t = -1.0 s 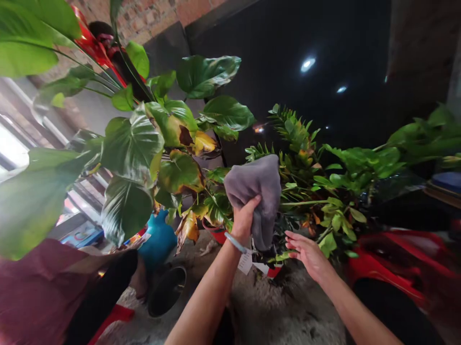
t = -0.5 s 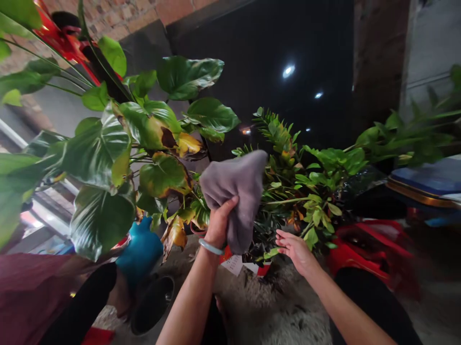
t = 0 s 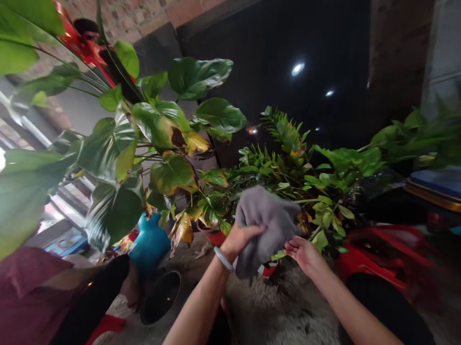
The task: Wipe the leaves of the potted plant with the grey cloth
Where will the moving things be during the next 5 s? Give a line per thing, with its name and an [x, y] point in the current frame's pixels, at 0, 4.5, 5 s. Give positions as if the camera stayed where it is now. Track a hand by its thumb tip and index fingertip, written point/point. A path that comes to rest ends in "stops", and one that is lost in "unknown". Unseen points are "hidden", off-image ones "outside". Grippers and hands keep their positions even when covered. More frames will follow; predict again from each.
grey cloth: [264, 222] [269, 197] [263, 227]
left hand: [267, 227]/[262, 213] [270, 198]/[267, 196] [265, 221]/[262, 219]

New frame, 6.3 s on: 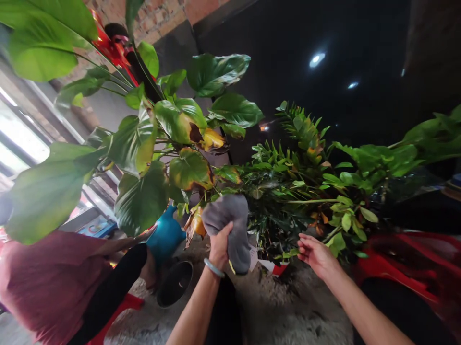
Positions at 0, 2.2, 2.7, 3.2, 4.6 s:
grey cloth: [232, 224] [265, 198] [277, 196] [287, 219] [302, 259]
left hand: [234, 220]/[227, 216] [266, 207]/[258, 200] [278, 201]/[271, 192] [286, 218]/[281, 207] [305, 267]/[308, 262]

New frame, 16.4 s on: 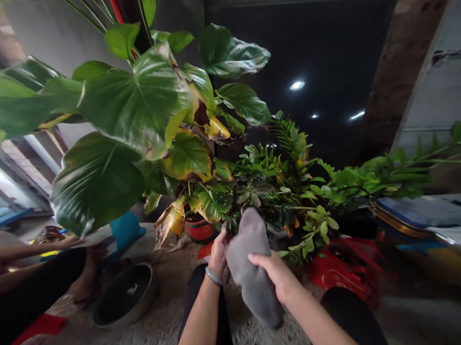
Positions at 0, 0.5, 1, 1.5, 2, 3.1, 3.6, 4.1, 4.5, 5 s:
grey cloth: [252, 261] [280, 239] [288, 218] [284, 213] [292, 205] [235, 224] [230, 216] [222, 213] [240, 242] [253, 232]
left hand: [226, 227]/[230, 227] [228, 227]/[230, 228] [230, 227]/[230, 230] [237, 230]/[237, 234] [242, 236]/[238, 235] [215, 230]/[223, 228] [214, 229]/[222, 231] [210, 231]/[223, 227] [211, 230]/[223, 226] [213, 228]/[228, 227]
right hand: [248, 255]/[250, 255] [278, 231]/[281, 236] [284, 215]/[289, 219] [285, 215]/[285, 215] [291, 208]/[293, 206] [238, 225]/[239, 229] [232, 218]/[233, 220] [225, 218]/[225, 217] [241, 241]/[239, 236] [252, 236]/[251, 233]

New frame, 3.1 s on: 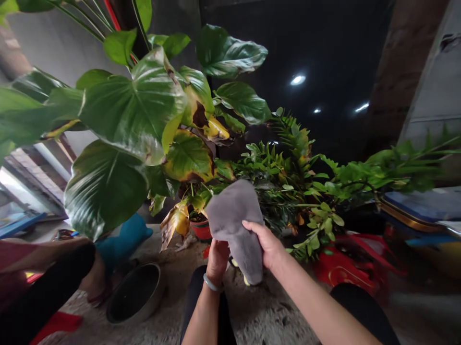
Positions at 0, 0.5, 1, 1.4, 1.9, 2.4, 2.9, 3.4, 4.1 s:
grey cloth: [238, 223] [234, 215] [226, 212] [244, 241] [256, 231] [280, 233] [301, 255] [295, 254] [293, 247]
left hand: [220, 229]/[227, 227] [218, 228]/[226, 230] [214, 230]/[227, 227] [215, 229]/[227, 225] [217, 227]/[233, 226] [218, 226]/[233, 226] [221, 226]/[233, 226] [234, 230]/[242, 231] [240, 233]/[247, 234]
right hand: [242, 224]/[243, 228] [236, 218]/[236, 219] [229, 218]/[229, 217] [245, 240]/[243, 235] [256, 235]/[255, 231] [280, 229]/[279, 227] [298, 235]/[299, 242] [291, 232]/[295, 239] [291, 233]/[291, 240]

